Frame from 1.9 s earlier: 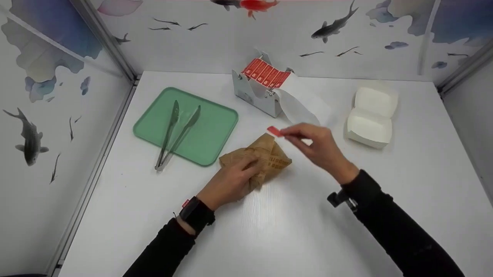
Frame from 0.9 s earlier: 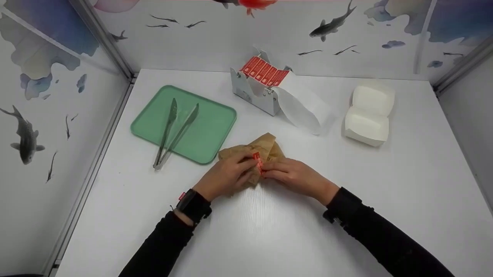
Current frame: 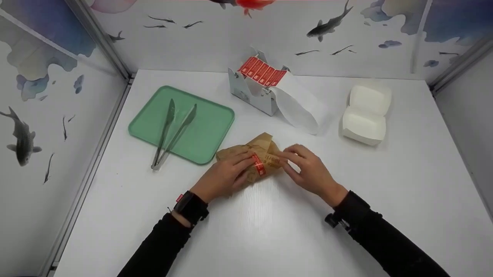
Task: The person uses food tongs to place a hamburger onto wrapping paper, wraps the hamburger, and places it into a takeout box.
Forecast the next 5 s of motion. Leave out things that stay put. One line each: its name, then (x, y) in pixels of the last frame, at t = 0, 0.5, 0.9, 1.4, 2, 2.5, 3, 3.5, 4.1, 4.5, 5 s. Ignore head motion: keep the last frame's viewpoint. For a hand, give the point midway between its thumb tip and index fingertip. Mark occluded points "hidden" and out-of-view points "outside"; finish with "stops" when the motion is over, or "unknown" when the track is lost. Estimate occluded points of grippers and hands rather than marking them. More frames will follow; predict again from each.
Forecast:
clamshell takeout box: (367, 113) (367, 113) (367, 113) (367, 113) (367, 113) (367, 113) (367, 113) (367, 112) (369, 119) (358, 136) (335, 145)
right hand: (279, 163) (267, 168) (265, 164) (259, 165) unknown

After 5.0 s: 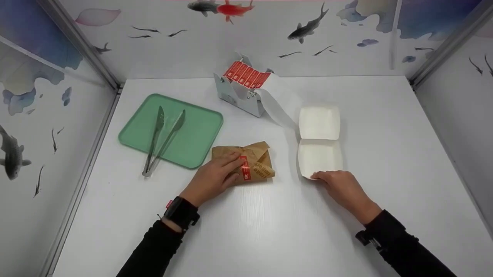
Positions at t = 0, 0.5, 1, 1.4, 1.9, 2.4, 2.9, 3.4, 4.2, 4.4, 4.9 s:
red label sticker: (246, 168) (243, 166) (243, 166) (243, 166) (240, 164) (253, 162) (284, 163) (300, 161) (298, 168) stops
hamburger wrapped in brown paper: (246, 162) (243, 161) (244, 162) (244, 162) (243, 162) (259, 156) (285, 158) (295, 158) (293, 164) stops
clamshell takeout box: (320, 142) (290, 147) stops
left hand: (245, 169) (242, 167) (248, 168) (249, 167) (247, 165) (260, 160) (287, 161) (293, 164) (290, 173) stops
right hand: (319, 181) (296, 186) (293, 186) (293, 184) (291, 182) (291, 151) (292, 148) (304, 146) (300, 158) (309, 160) (307, 166)

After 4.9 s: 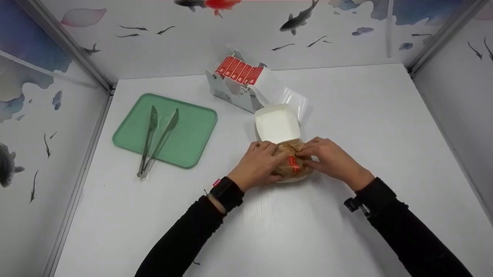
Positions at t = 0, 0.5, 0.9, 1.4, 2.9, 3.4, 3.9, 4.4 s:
left hand: (288, 169) (286, 170) (286, 171) (286, 171) (280, 175) (283, 179) (284, 180) (283, 188)
right hand: (303, 161) (305, 161) (303, 162) (304, 160) (289, 160) (289, 162) (287, 165) (288, 167)

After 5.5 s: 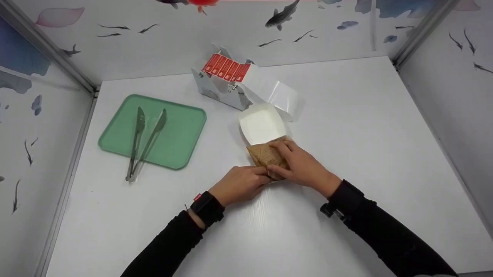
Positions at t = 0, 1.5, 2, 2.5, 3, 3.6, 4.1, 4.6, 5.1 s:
left hand: (270, 186) (261, 156) (260, 159) (262, 166) (263, 157) (260, 156) (254, 156) (258, 156) (261, 162)
right hand: (272, 157) (268, 163) (267, 162) (267, 164) (267, 163) (269, 159) (285, 168) (286, 168) (288, 172)

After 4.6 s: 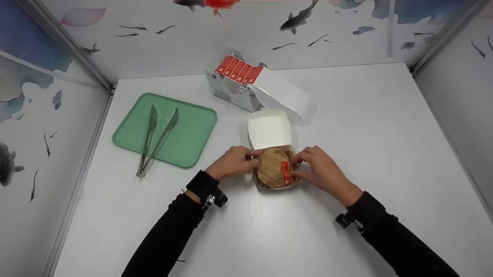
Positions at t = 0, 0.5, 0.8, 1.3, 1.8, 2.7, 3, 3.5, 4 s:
red label sticker: (286, 173) (284, 174) (285, 174) (285, 173) (283, 171) (282, 171) (283, 169) (281, 168) (274, 175)
left hand: (267, 158) (270, 165) (270, 165) (270, 165) (263, 162) (263, 163) (264, 161) (266, 165) (262, 171)
right hand: (294, 172) (296, 176) (295, 168) (294, 172) (300, 159) (296, 158) (296, 156) (287, 157) (285, 155)

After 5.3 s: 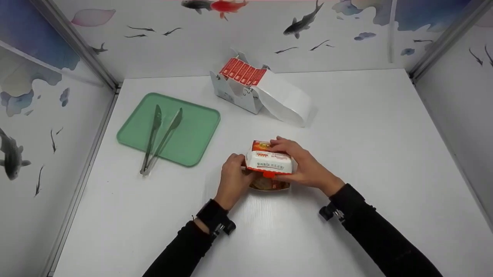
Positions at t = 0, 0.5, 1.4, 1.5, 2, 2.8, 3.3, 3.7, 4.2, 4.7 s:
clamshell takeout box: (270, 165) (269, 165) (268, 165) (268, 166) (266, 164) (267, 152) (266, 154) stops
left hand: (258, 167) (251, 171) (263, 169) (266, 168) (267, 166) (260, 140) (262, 138) (258, 138) stops
right hand: (274, 164) (274, 176) (272, 177) (272, 177) (271, 175) (275, 142) (269, 139) (268, 139) (269, 138) (267, 142)

